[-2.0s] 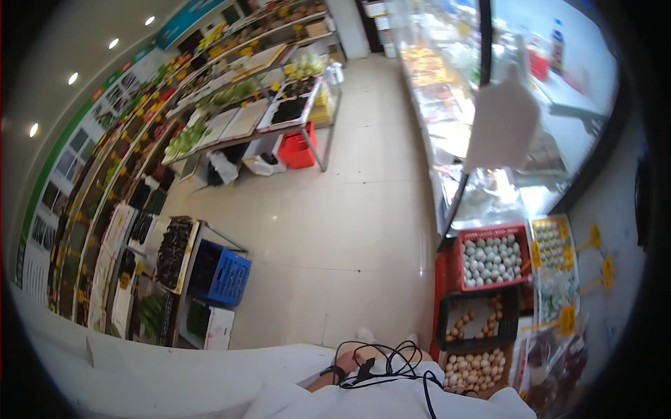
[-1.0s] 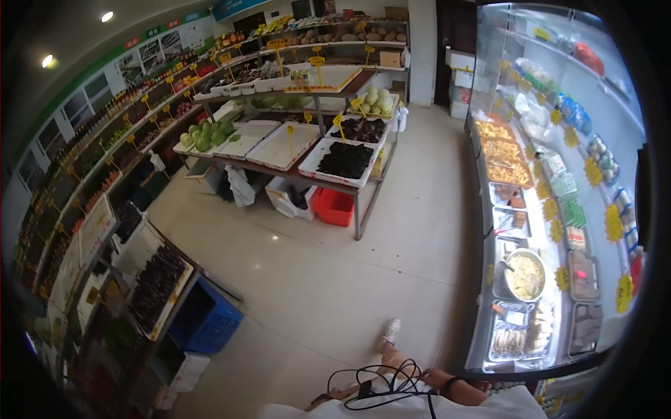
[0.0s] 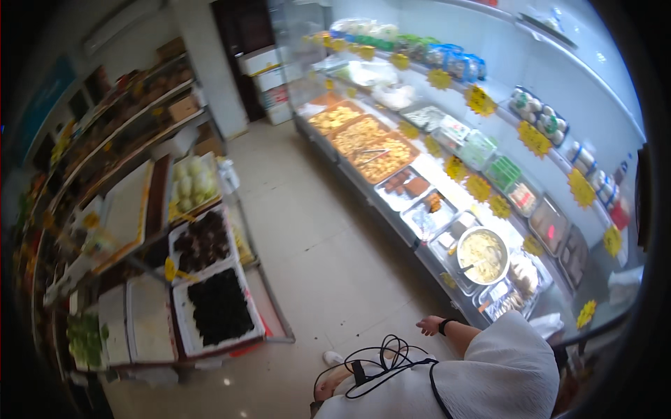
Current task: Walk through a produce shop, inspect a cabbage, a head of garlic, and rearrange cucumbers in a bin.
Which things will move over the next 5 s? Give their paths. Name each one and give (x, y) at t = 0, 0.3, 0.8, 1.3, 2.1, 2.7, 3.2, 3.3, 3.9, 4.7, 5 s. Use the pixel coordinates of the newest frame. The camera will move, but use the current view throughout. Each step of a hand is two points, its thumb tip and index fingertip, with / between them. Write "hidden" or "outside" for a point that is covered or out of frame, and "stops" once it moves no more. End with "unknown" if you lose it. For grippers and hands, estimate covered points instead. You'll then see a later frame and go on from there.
left hand: (331, 382)/(326, 381) (309, 351)/(305, 352) (319, 277)/(312, 281) (311, 261)/(308, 268) (274, 206)/(272, 214) (261, 187)/(263, 194) (238, 180)/(239, 182) (230, 175)/(233, 177) (216, 158)/(219, 161) (187, 179)/(191, 181) (171, 185)/(175, 187)
right hand: (415, 326)/(418, 329) (422, 334)/(424, 340) (397, 261)/(400, 270) (385, 252)/(387, 256) (336, 189)/(339, 193) (299, 151)/(301, 157) (279, 135)/(281, 141) (273, 136)/(275, 141) (224, 129)/(226, 131) (138, 89)/(132, 97) (124, 102)/(118, 104)

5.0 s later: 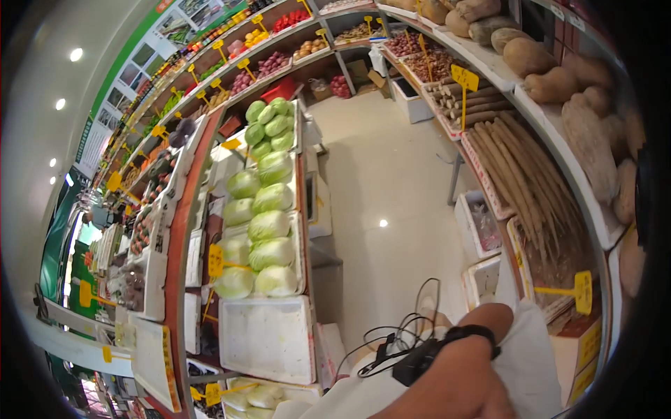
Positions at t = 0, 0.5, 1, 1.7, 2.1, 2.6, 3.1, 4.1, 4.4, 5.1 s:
small pale green cabbage: (266, 114) (266, 114) (266, 114) (266, 114) (276, 116) (276, 116) (274, 99) (299, 43) stops
left hand: (354, 360)/(354, 362) (366, 317)/(365, 320) (320, 193)/(323, 194) (277, 126)/(280, 133) (275, 124)/(283, 130) (276, 125)/(281, 130) (275, 110)/(276, 117) (292, 64)/(309, 64) (291, 61)/(305, 63) (296, 52)/(299, 56)
right hand: (533, 418)/outside (371, 257)/(346, 251) (351, 143)/(334, 150) (337, 75)/(327, 82) (308, 63)/(304, 77) (301, 64)/(299, 77) (307, 65)/(302, 73) (310, 54)/(306, 43) (312, 61)/(306, 46) (314, 48)/(314, 58)

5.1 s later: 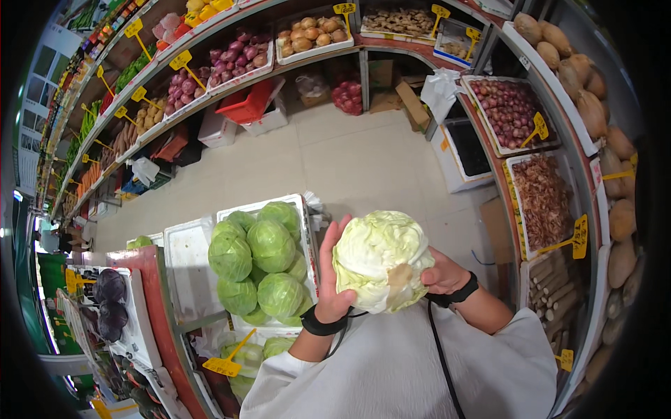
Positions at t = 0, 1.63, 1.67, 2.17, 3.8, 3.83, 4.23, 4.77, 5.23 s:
small pale green cabbage: (382, 261) (393, 266) (393, 261) (400, 239) (264, 288) stops
left hand: (355, 292)/(335, 223) (381, 306)/(346, 227) (378, 295)/(346, 228) (364, 279)/(351, 230) (264, 290)/(264, 290) (263, 290)/(264, 290) (257, 301)/(249, 304) (395, 267)/(396, 257) (464, 246)/(465, 238)
right hand: (421, 276)/(386, 240) (428, 269)/(401, 230) (427, 269)/(404, 227) (413, 270)/(433, 206) (355, 302)/(344, 282) (353, 303)/(342, 282) (348, 325)/(330, 306) (413, 328)/(382, 312) (456, 271)/(443, 263)

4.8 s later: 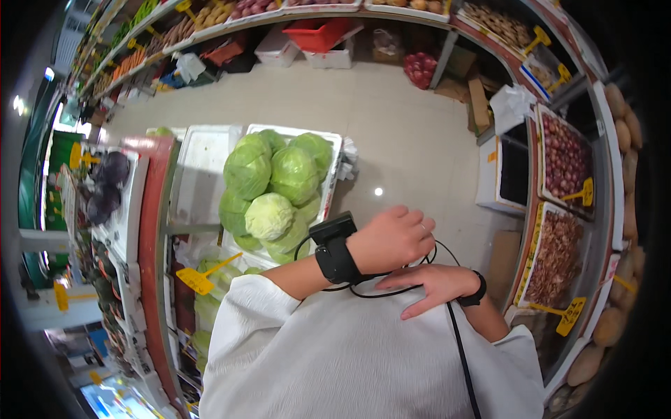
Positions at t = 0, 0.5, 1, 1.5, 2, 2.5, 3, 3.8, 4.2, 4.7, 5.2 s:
left hand: (416, 250)/(422, 239) (482, 261)/(486, 254) (490, 205)/(498, 199) (434, 146)/(445, 147) (423, 114)/(441, 119) (438, 99)/(448, 102) (444, 86)/(446, 90) (421, 39)/(425, 41) (426, 33)/(429, 34) outside outside
right hand: (404, 319)/(381, 289) (466, 282)/(456, 267) (509, 222)/(505, 208) (488, 167)/(484, 162) (503, 142)/(501, 133) (524, 98)/(519, 92) (515, 43)/(509, 39) outside outside outside outside

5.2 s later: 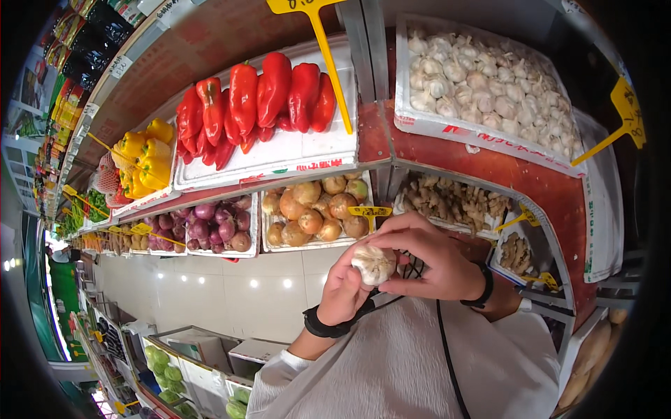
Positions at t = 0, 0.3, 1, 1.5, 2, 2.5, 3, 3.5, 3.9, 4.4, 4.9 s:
left hand: (350, 272)/(375, 233) (363, 280)/(363, 232) (382, 277)/(358, 236) (385, 280)/(364, 240) (389, 283)/(374, 249) (387, 283)/(379, 252) (388, 284)/(376, 253) (388, 284)/(373, 250) (381, 284)/(361, 252) (377, 286)/(368, 282) (379, 297)/(369, 291)
right hand: (385, 285)/(378, 245) (389, 275)/(383, 255) (382, 282)/(377, 244) (390, 270)/(380, 242) (388, 268)/(380, 242) (389, 271)/(380, 246) (390, 271)/(380, 246) (388, 271)/(381, 245) (387, 276)/(381, 248) (378, 279)/(389, 242) (381, 286)/(389, 247)

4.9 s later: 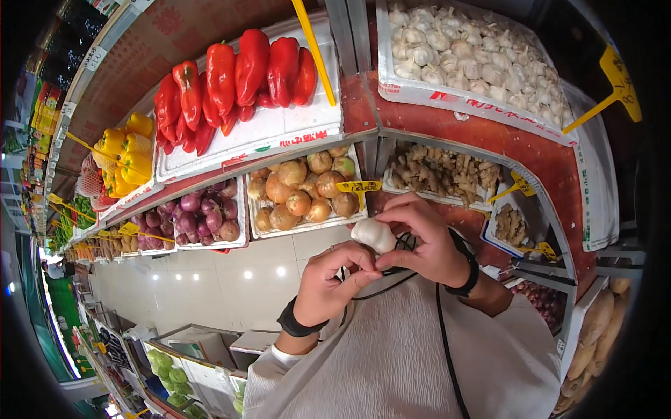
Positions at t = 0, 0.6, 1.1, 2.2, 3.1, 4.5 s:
left hand: (377, 274)/(367, 268) (375, 264)/(369, 260) (373, 276)/(365, 269) (365, 268)/(359, 261) (367, 277)/(363, 272) (353, 259)/(360, 260)

